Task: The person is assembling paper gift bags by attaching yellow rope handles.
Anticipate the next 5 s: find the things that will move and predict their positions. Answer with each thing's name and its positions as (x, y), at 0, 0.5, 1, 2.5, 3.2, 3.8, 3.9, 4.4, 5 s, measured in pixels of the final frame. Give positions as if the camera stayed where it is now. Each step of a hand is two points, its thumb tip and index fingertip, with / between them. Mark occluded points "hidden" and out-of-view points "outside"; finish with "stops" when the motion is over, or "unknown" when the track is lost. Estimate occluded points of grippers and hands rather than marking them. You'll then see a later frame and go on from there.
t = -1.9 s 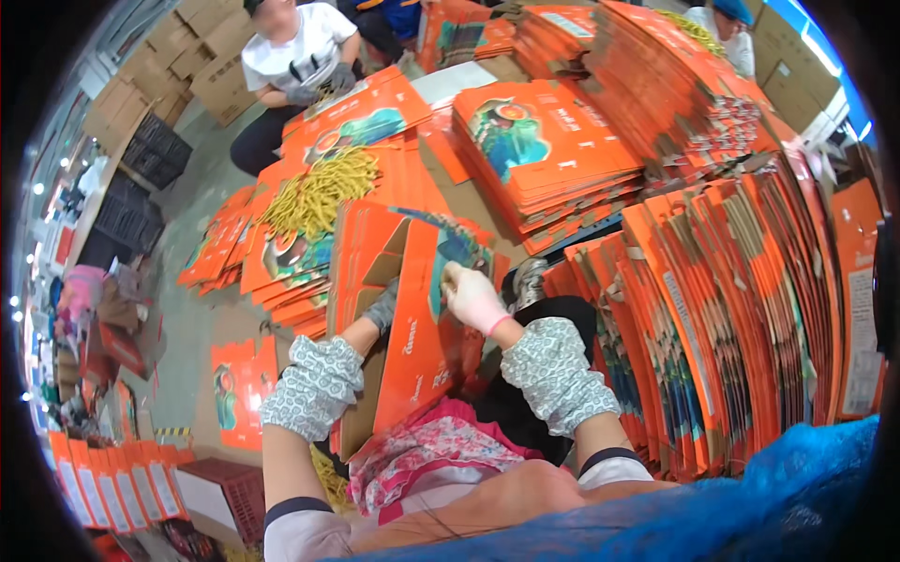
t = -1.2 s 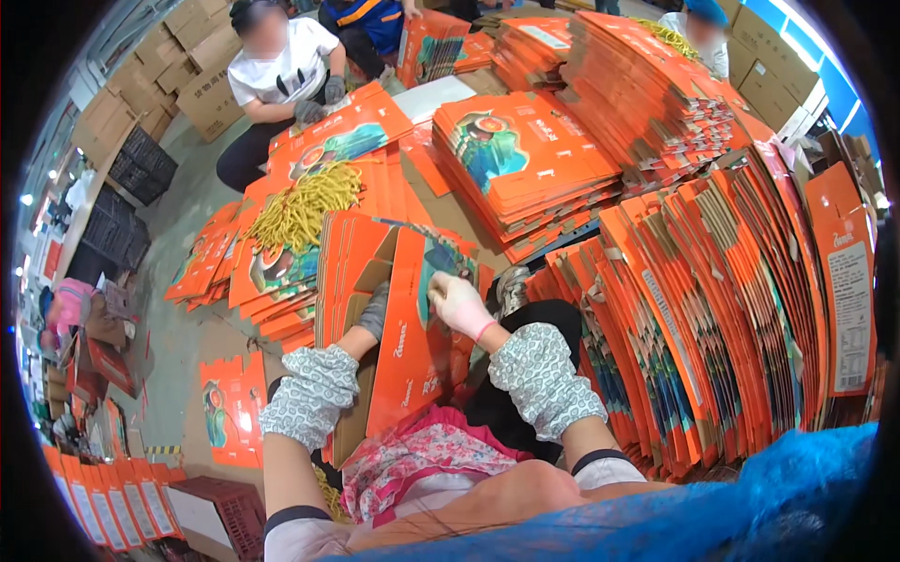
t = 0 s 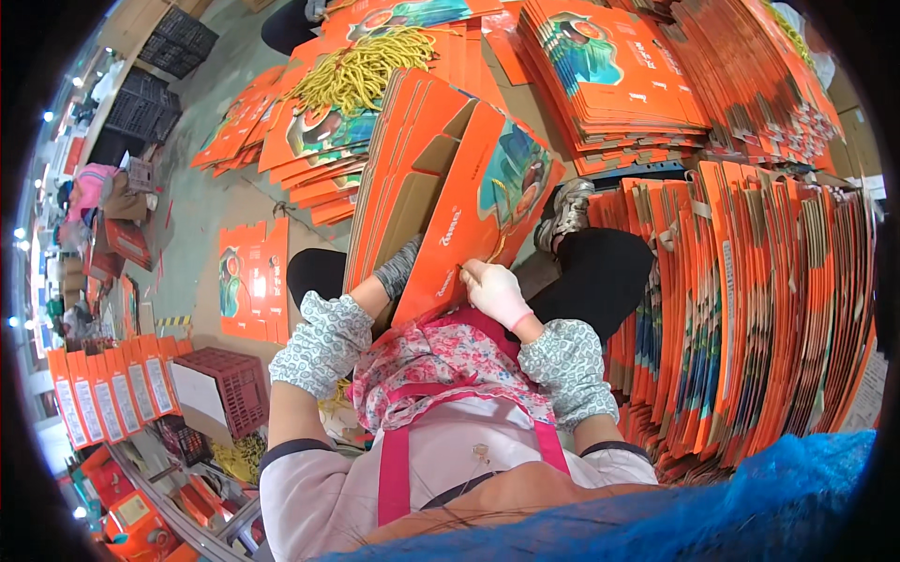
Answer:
orange paper gift bag: (472, 214) (472, 216) (481, 217) (215, 162) (203, 286) (235, 273) stops
orange paper gift bag: hidden hidden hidden (382, 292) (423, 239) (427, 218) (430, 212) (432, 206) (439, 216)
yellow rope handle: (498, 239) (496, 234) (512, 223) (216, 218) (195, 283) hidden hidden hidden hidden
stack of flat orange gift bags: (397, 155) (397, 155) (397, 155) (383, 288) (412, 216) (406, 206) (409, 201) (400, 199) (402, 206)
left hand: (444, 244)/(455, 242) (447, 252)/(456, 249) (464, 277)/(465, 272) (180, 300)/(180, 279) (194, 335)/(181, 342) (317, 131)/(312, 135) (347, 109)/(333, 118) (314, 112)/(315, 112) (294, 92)/(315, 84)
right hand: (465, 275)/(470, 278) (465, 277)/(468, 277) (470, 270)/(479, 277) (455, 249)/(441, 215) (479, 213)/(472, 209) (564, 124)/(525, 132) (562, 123)/(520, 134) (584, 125)/(517, 110) (601, 133)/(530, 106)

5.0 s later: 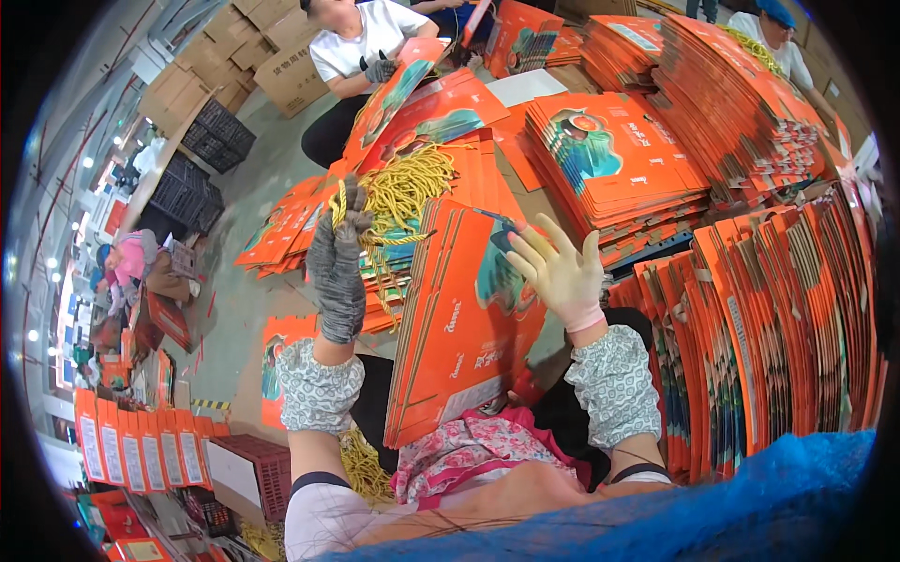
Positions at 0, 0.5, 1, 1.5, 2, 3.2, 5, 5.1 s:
orange paper gift bag: (471, 323) (466, 348) (476, 310) (476, 310) (476, 310) (482, 336) (485, 329) (486, 328)
yellow rope handle: (359, 225) (524, 194) (518, 324) (516, 336) (525, 334) (531, 224) (520, 292) (518, 287)
yellow rope handle: (368, 236) (524, 194) (514, 330) (514, 343) (523, 341) (533, 214) (523, 295) (521, 291)
stack of flat orange gift bags: (439, 316) (426, 349) (432, 270) stops
left hand: (346, 223)/(362, 215) (510, 234)/(523, 219) (478, 380)/(478, 397) (474, 413)/(477, 427) (469, 437)/(469, 428) (461, 312)/(468, 298) (490, 290)/(497, 288) (491, 292)/(499, 291)
right hand: (602, 231)/(540, 217) (575, 228)/(508, 242) (561, 238)/(542, 232) (563, 239)/(547, 236) (566, 238)/(552, 237) (525, 223)/(517, 227) (512, 293)/(517, 292) (512, 289)/(514, 292)

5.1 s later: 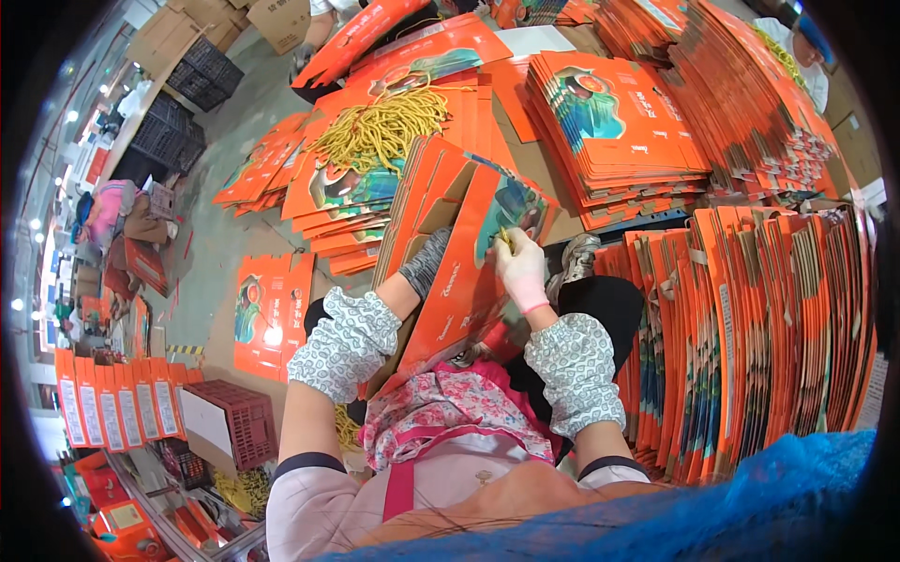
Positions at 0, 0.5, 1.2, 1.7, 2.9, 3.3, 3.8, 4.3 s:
orange paper gift bag: (467, 278) (472, 282) (475, 275) (482, 279) (483, 267) (485, 267) (496, 267) (495, 270)
yellow rope handle: (505, 239) (491, 231) (508, 237) (581, 253) (490, 295) (480, 298) (494, 299) (495, 297)
yellow rope handle: (508, 243) (509, 242) (512, 242) (571, 306) hidden hidden hidden hidden
left hand: (475, 241)/(484, 241) (476, 249)/(481, 244) (487, 250)/(486, 239) (472, 263)/(471, 252) (453, 319)/(460, 314) (452, 317)/(459, 314) (462, 320)/(468, 312) (462, 321)/(468, 312)
right hand: (498, 241)/(499, 244) (489, 236)/(496, 235) (500, 241)/(503, 239) (627, 264)/(625, 263) (469, 317)/(472, 317) (461, 315)/(472, 318) (470, 320)/(479, 320) (473, 323)/(479, 322)

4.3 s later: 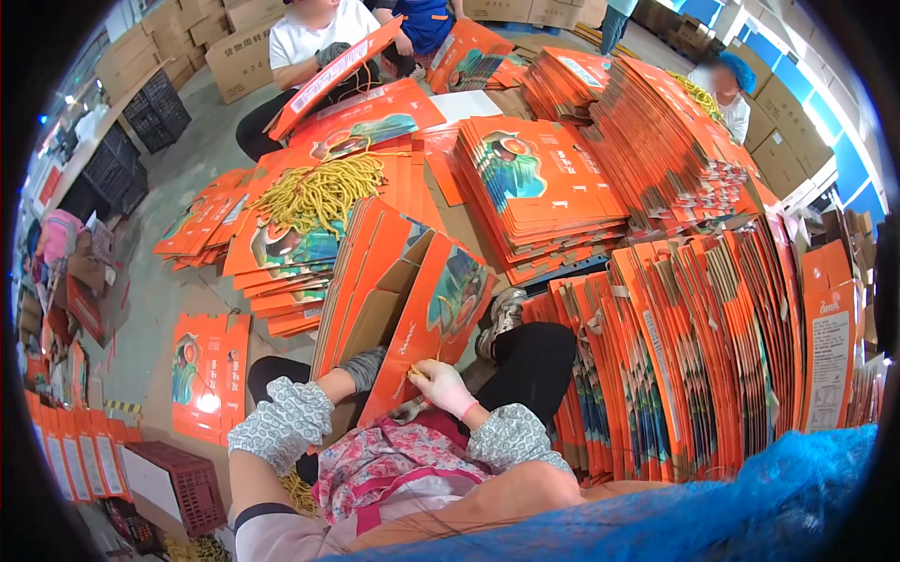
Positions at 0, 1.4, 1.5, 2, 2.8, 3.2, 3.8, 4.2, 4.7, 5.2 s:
orange paper gift bag: (429, 326) (434, 336) (433, 330) (425, 333) (432, 250) (535, 88) (433, 290) (440, 309) (418, 320) (420, 316)
yellow rope handle: (432, 351) (509, 367) (504, 361) (494, 349) (451, 289) hidden hidden hidden hidden hidden
yellow rope handle: hidden (500, 394) (497, 395) (500, 383) (549, 367) (549, 367) (536, 340) (517, 205) (437, 206) (438, 269)
left hand: (401, 376)/(406, 368) (396, 371)/(401, 357) (403, 361)/(410, 344) (403, 326)/(392, 317) (375, 201)/(367, 183) (427, 99)/(466, 72) (370, 356)/(394, 342) (395, 393)/(396, 390) (381, 372)/(396, 354) (392, 272)/(390, 273)
right hand: (413, 377)/(418, 376) (523, 379)/(522, 377) (512, 376)/(509, 372) (515, 354)/(509, 349) (571, 333)/(560, 325) (586, 329)/(573, 321) (560, 296)/(549, 292) (517, 207)/(507, 204) (439, 213)/(436, 214) (439, 270)/(440, 269)

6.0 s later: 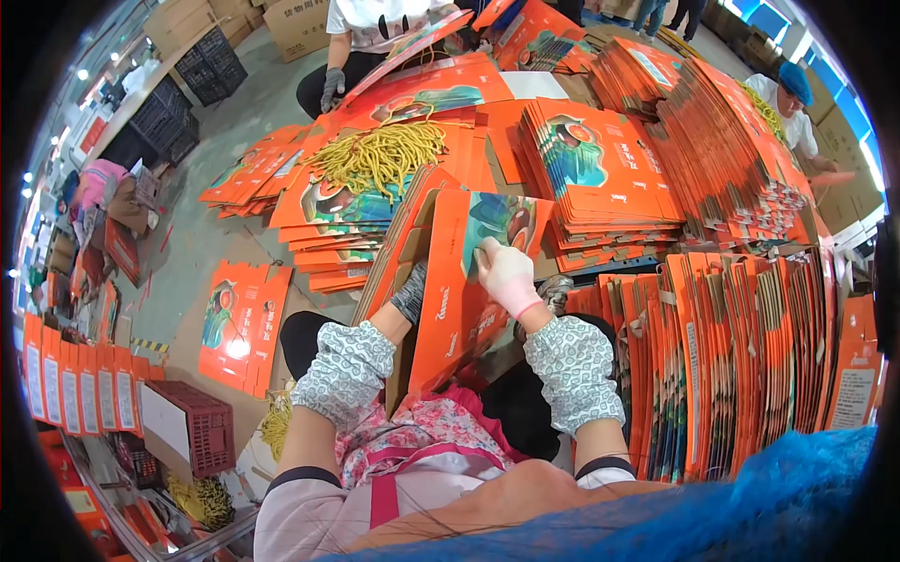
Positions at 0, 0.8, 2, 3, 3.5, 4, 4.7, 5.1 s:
orange paper gift bag: (464, 292) (473, 294) hidden (479, 284) (484, 291) (479, 289) (495, 309) (489, 350)
yellow rope handle: (481, 253) (489, 263) (615, 289) (488, 310) (491, 313) (490, 317) (574, 345) (592, 343)
right hand: (480, 253)/(488, 256) (488, 261)/(492, 258) (764, 357)/(769, 307) (463, 339)/(469, 343) (466, 343)/(471, 343) (466, 345)/(471, 342) (599, 344)/(582, 358) (627, 340)/(607, 354)

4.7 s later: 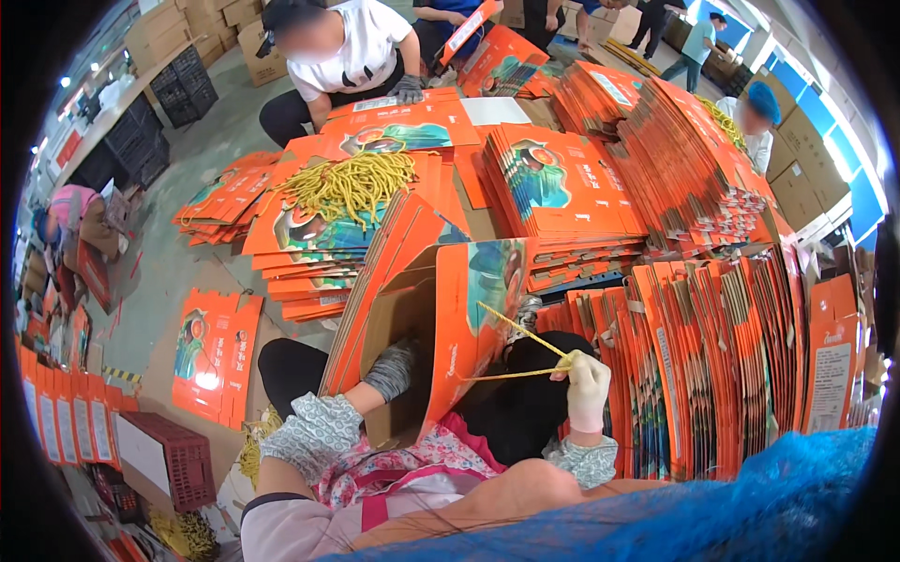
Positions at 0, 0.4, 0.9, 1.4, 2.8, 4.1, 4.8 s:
orange paper gift bag: (471, 330) (469, 369) (506, 369) (506, 370) (484, 385) (181, 256) (177, 363)
yellow rope handle: hidden (445, 376) (471, 362) (469, 384) (458, 366) hidden hidden
yellow rope handle: (551, 358) (568, 356) (585, 391) (582, 394) hidden (166, 252) (167, 354)
stack of flat orange gift bags: (380, 274) (380, 274) (380, 274) (380, 274) (380, 274) (356, 334) (370, 326)
left hand: (416, 363)/(418, 356) (415, 342)/(417, 324) (477, 358)/(472, 368) (451, 408)/(451, 401) (454, 416)/(456, 379) (183, 364)/(180, 354) (191, 425)/(195, 419)
right hand: (575, 355)/(559, 370) (601, 350)/(584, 365) (619, 366)/(608, 388) (619, 369)/(607, 394) (543, 356)/(559, 313) (446, 283)/(429, 263) (425, 282)/(413, 281)

